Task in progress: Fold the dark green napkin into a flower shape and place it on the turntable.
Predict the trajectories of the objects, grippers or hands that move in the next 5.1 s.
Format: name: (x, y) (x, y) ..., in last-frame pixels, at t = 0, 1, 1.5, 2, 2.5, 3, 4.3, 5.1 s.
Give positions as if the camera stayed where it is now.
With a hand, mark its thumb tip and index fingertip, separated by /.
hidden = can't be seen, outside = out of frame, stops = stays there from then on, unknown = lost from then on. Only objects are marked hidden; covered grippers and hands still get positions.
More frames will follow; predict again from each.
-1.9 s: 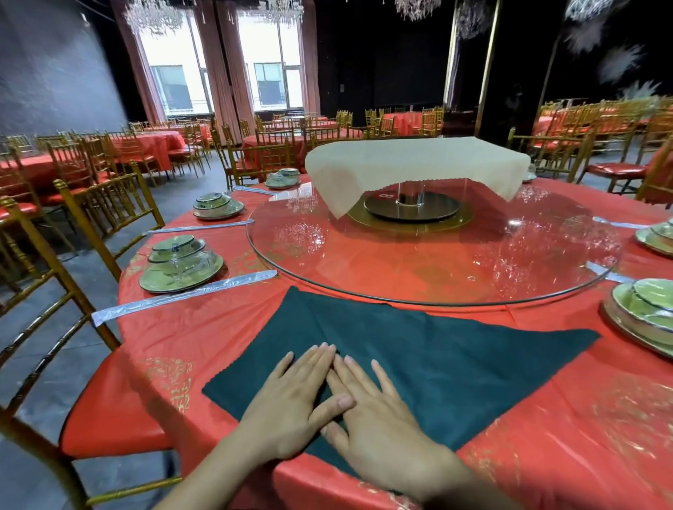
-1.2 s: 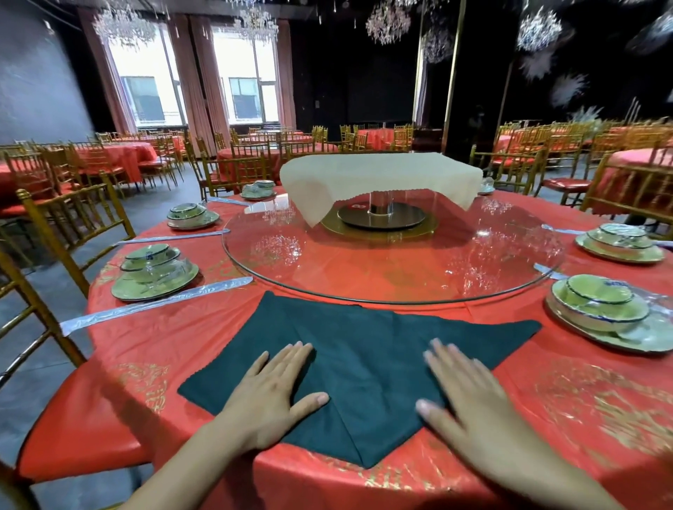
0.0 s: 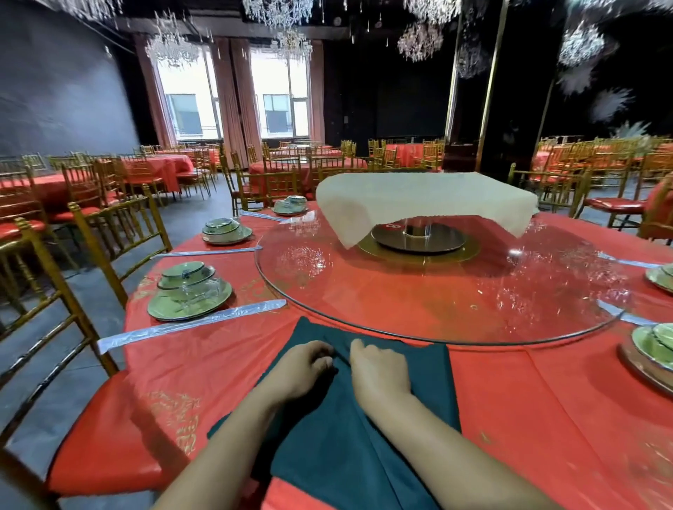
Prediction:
dark green cloth napkin: (339, 410) (337, 410) (336, 411) (335, 407) (333, 408) (336, 410) (341, 424) (371, 412)
left hand: (328, 357)/(335, 352) (323, 331)/(320, 342) (317, 326)/(316, 338) (325, 334)/(318, 336) (334, 337)/(323, 338) (336, 338)/(325, 345) (364, 370)/(349, 362) (390, 427)/(365, 401)
right hand: (366, 367)/(360, 343) (352, 372)/(339, 360) (343, 379)/(332, 357) (344, 381)/(330, 357) (342, 376)/(329, 356) (362, 387)/(341, 359) (359, 396)/(348, 373) outside

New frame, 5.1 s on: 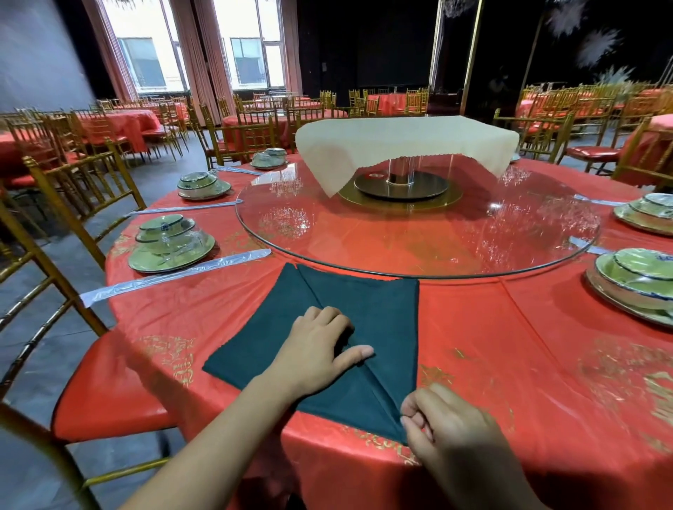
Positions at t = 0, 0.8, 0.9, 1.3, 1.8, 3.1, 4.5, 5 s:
dark green cloth napkin: (357, 336) (359, 338) (359, 338) (359, 339) (367, 340) (305, 322) stops

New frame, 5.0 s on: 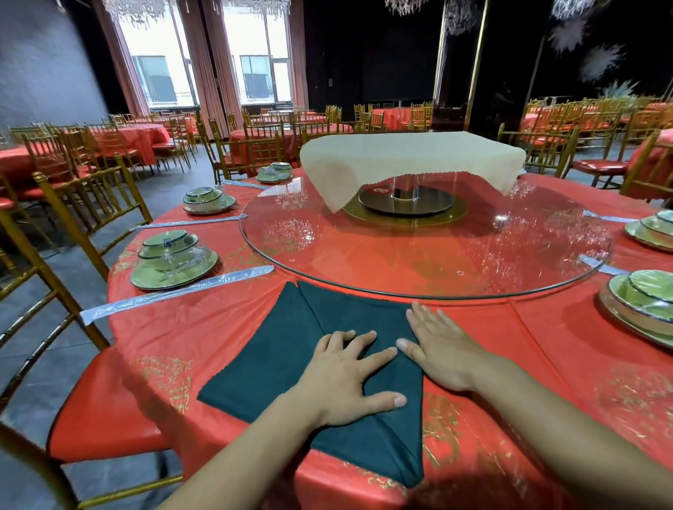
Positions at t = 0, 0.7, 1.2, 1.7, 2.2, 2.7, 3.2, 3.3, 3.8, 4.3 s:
dark green cloth napkin: (305, 345) (319, 366) (320, 364) (320, 364) (316, 358) (306, 325) (386, 259) (394, 236) (409, 234) (452, 220)
left hand: (403, 402)/(398, 342) (277, 296)/(273, 301) (296, 291)/(288, 293) (292, 288)/(286, 287) (300, 280)/(294, 279) (309, 210)/(309, 211) (367, 101)/(369, 89) (381, 84)/(381, 67) (426, 78)/(431, 61) (455, 50)/(448, 39)
right hand: (393, 336)/(404, 302) (324, 300)/(320, 297) (315, 295)/(316, 302) (309, 292)/(311, 296) (308, 279)/(305, 268) (312, 214)/(319, 228) (375, 87)/(373, 111) (386, 68)/(384, 88) (426, 69)/(425, 83) (432, 66)/(445, 70)

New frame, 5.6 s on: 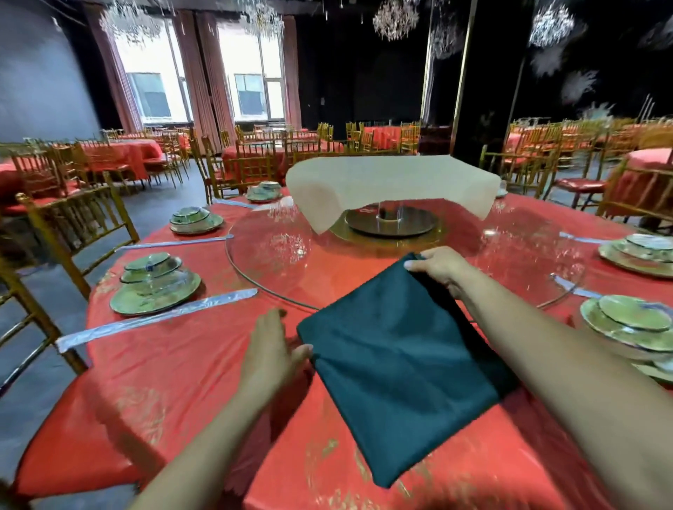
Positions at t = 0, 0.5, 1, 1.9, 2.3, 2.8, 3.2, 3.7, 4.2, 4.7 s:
dark green cloth napkin: (400, 363) (398, 354) (404, 352) (400, 362) (397, 359) (400, 355) (405, 357) (402, 361) (406, 357) (404, 392)
left hand: (313, 345)/(294, 317) (404, 437)/(407, 422) (415, 457)/(406, 423) (416, 466)/(409, 421) (415, 473)/(402, 402) (369, 398)/(359, 367) (339, 372)/(328, 326) (364, 455)/(374, 421) (361, 413)/(374, 408) (339, 443)/(356, 437)
right hand: (402, 267)/(407, 270) (400, 268)/(405, 273) (392, 422)/(388, 365) (465, 409)/(462, 348) (426, 395)/(426, 334) (384, 395)/(386, 423) (381, 395)/(385, 398) (367, 413)/(376, 368) (413, 451)/(385, 395) (438, 484)/(386, 433)

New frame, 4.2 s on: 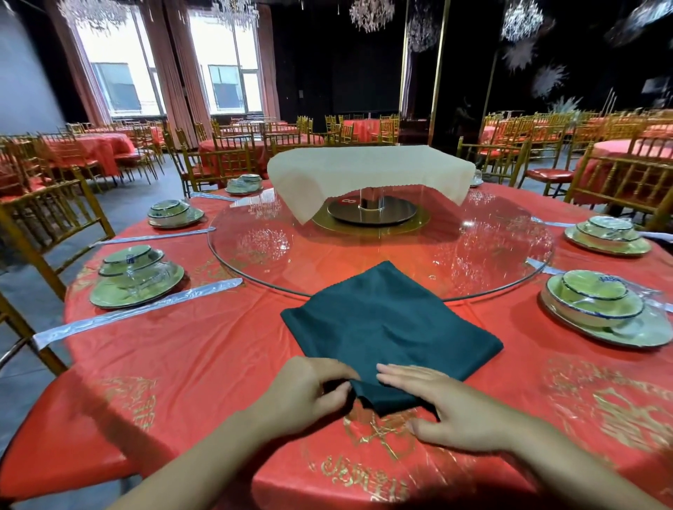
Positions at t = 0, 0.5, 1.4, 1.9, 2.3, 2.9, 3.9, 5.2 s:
dark green cloth napkin: (389, 331) (388, 362) (387, 353) (384, 344) (383, 343) (385, 342) (381, 376) (367, 385)
left hand: (349, 385)/(361, 380) (329, 413)/(344, 407) (329, 355)/(315, 363) (334, 330)/(323, 331) (337, 327)/(327, 323) (342, 333)/(333, 321) (329, 350)/(334, 330) (365, 361)/(357, 340)
right hand: (398, 416)/(371, 368) (420, 438)/(373, 400) (430, 355)/(458, 368) (424, 330)/(440, 334) (423, 327)/(440, 327) (425, 335)/(439, 334) (419, 355)/(424, 340) (382, 360)/(358, 322)

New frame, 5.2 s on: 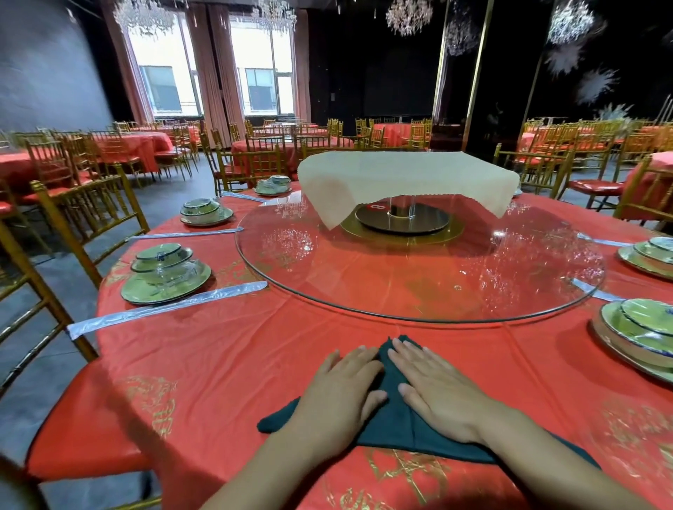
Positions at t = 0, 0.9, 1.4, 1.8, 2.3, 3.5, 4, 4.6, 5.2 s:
dark green cloth napkin: (394, 410) (423, 425) (371, 392) (456, 412) (459, 414) (367, 396) (394, 413) (411, 429) (357, 394)
left hand: (393, 385)/(385, 359) (436, 421)/(432, 406) (465, 405)/(440, 403) (466, 422)/(449, 371) (485, 432)/(454, 373) (490, 437)/(464, 388) (427, 368)/(436, 376) (436, 385)/(437, 363) (438, 392)/(438, 368)
right hand: (414, 387)/(386, 338) (404, 390)/(393, 339) (476, 399)/(443, 343) (493, 425)/(476, 354) (565, 413)/(569, 402) (478, 417)/(466, 385) (436, 469)/(422, 423) (445, 400)/(427, 394) (431, 370)/(444, 376)

